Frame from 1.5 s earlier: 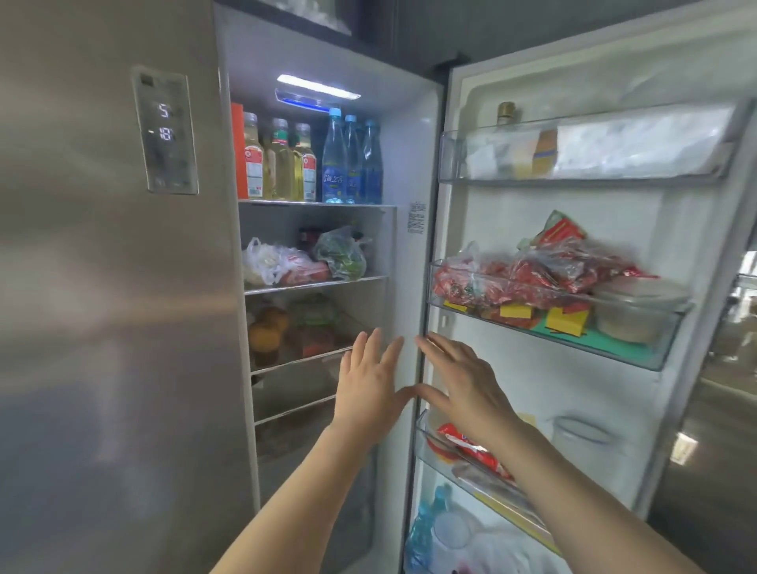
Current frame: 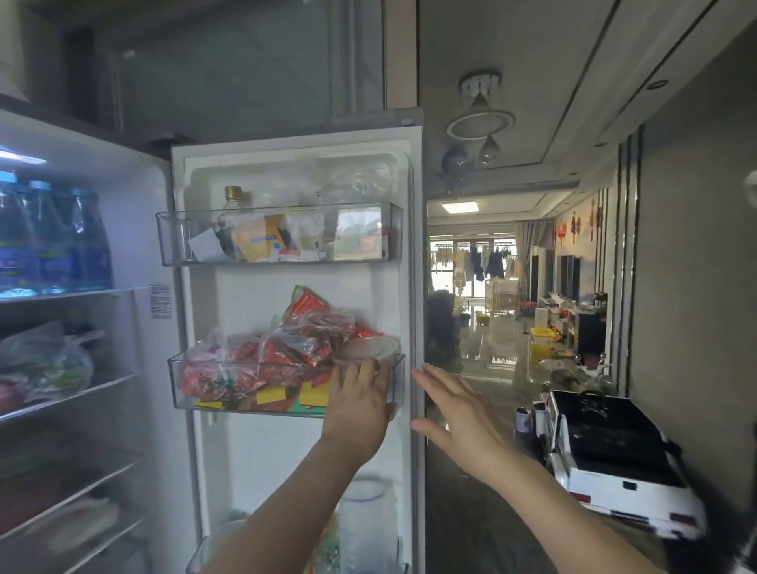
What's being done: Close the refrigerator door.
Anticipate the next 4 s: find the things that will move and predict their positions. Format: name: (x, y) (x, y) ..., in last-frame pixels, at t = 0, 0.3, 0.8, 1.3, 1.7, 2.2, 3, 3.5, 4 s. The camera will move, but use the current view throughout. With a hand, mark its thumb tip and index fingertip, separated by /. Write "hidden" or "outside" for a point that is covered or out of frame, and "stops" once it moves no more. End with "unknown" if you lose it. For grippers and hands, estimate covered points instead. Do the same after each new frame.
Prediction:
right refrigerator door with shelves: (302, 367) (296, 369) (275, 385) (224, 389) (128, 409) outside (5, 335) (16, 315) (15, 316)
left hand: (392, 410)/(383, 372) (374, 389)/(381, 359) (302, 432)/(321, 395) (100, 511)/(132, 447) outside outside outside outside outside
right hand: (412, 415)/(415, 363) (419, 425)/(423, 373) (395, 428)/(406, 372) (282, 454)/(309, 377) (114, 522)/(149, 438) outside outside outside outside

